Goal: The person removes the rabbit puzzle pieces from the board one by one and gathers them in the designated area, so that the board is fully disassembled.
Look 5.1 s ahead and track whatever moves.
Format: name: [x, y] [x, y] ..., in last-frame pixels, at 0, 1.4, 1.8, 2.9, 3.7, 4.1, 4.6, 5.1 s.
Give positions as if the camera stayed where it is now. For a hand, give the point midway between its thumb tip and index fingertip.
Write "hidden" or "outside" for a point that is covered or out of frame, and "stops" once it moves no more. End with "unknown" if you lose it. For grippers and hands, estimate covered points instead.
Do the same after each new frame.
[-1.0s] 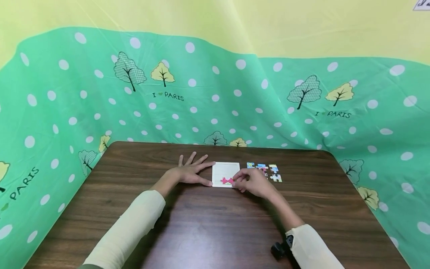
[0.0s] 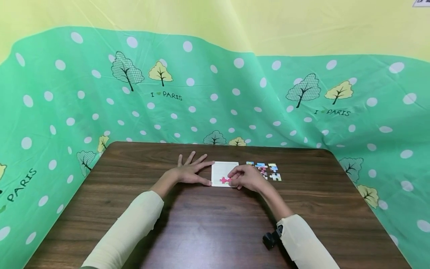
pink jigsaw piece: [224, 180] [224, 180] [224, 179] [229, 175] [246, 176] [260, 179] [266, 185] [266, 185]
right hand: [236, 183] [235, 182] [235, 182] [238, 178] [256, 176] [271, 178] [278, 184] [277, 184]

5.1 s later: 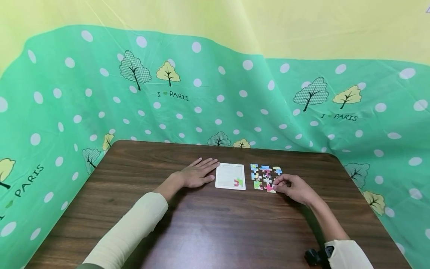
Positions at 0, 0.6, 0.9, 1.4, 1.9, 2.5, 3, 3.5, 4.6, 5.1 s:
green and pink corner jigsaw piece: [239, 182] [239, 182] [239, 182] [239, 182] [239, 182] [239, 182] [239, 182] [238, 183] [260, 180] [276, 184]
right hand: [282, 188] [283, 188] [283, 187] [267, 186] [247, 185] [245, 185] [246, 185] [246, 183] [270, 178] [286, 181]

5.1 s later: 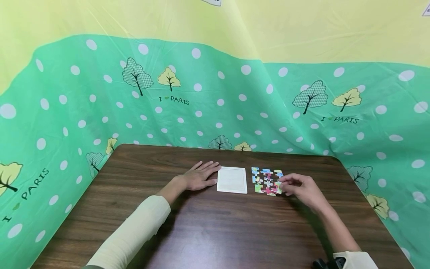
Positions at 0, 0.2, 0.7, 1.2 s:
green and pink corner jigsaw piece: [277, 188] [282, 191] stops
right hand: [287, 185] [292, 187] [296, 190] [293, 190]

